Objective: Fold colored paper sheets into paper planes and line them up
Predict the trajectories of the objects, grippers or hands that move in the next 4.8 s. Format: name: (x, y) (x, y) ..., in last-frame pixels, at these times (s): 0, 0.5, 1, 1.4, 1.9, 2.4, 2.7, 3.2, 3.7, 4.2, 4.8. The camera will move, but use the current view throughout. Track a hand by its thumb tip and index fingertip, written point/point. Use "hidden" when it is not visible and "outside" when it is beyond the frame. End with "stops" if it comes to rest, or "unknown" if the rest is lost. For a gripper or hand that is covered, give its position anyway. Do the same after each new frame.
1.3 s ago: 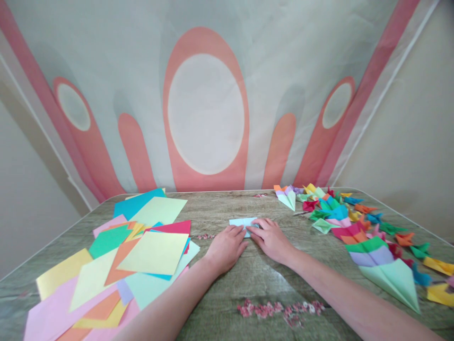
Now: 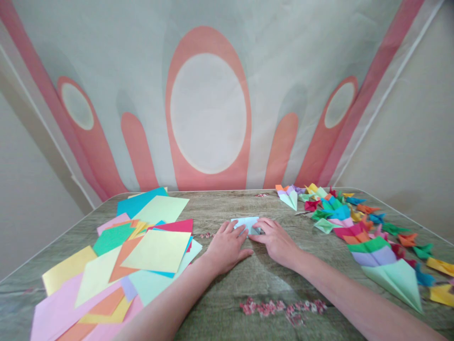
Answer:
left hand: (253, 252)/(251, 233) (253, 252)/(250, 232) (254, 251)/(250, 232) (254, 256)/(250, 237) (249, 254)/(242, 240) (248, 247)/(252, 233) (248, 248)/(251, 237) (247, 248)/(252, 242) (248, 245)/(249, 243) (248, 241)/(249, 243) (245, 241)/(248, 232)
right hand: (258, 240)/(248, 239) (269, 236)/(258, 239) (258, 239)/(250, 237) (258, 239)/(251, 237) (258, 237)/(251, 237) (257, 239)/(250, 238) (259, 244)/(254, 237) (257, 242)/(254, 242) (255, 243)/(249, 240) (255, 241)/(252, 240) (253, 232)/(254, 237)

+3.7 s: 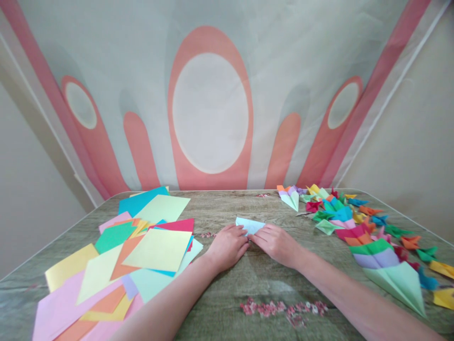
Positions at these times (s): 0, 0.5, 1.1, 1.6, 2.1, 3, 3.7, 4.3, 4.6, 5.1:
left hand: (249, 245)/(250, 244) (248, 242)/(250, 243) (246, 241)/(249, 232) (244, 251)/(252, 244) (245, 251)/(250, 247) (246, 252)/(253, 242) (246, 253)/(253, 244) stops
right hand: (256, 243)/(250, 240) (256, 241)/(253, 240) (254, 233)/(255, 237) stops

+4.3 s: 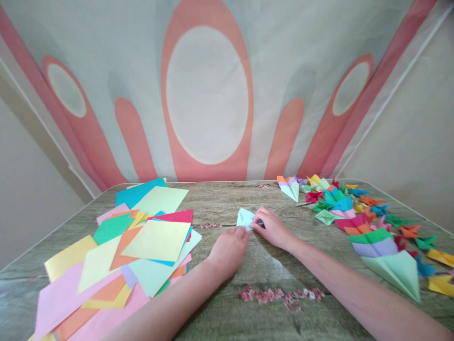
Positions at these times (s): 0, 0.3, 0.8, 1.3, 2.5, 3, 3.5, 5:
left hand: (243, 242)/(250, 236) (240, 244)/(251, 236) (241, 243)/(251, 233) (241, 243)/(250, 234) (244, 244)/(252, 230) (241, 242)/(251, 229) (239, 237)/(245, 227) (246, 236)/(247, 237)
right hand: (252, 224)/(256, 226) (252, 224)/(256, 226) (252, 223)/(256, 225) (251, 223)/(255, 225) (266, 220)/(267, 209) (257, 231)/(248, 230) (253, 233)/(248, 232) (254, 235)/(249, 234)

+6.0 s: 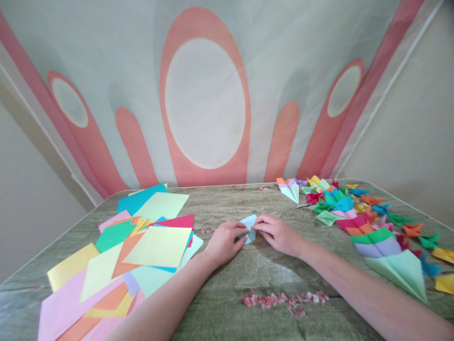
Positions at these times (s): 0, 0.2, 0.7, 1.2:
left hand: (246, 239)/(251, 235) (245, 239)/(250, 233) (247, 239)/(249, 220) (251, 250)/(254, 226)
right hand: (261, 231)/(251, 230) (265, 233)/(259, 236) (260, 236)/(258, 233) (262, 239)/(257, 241)

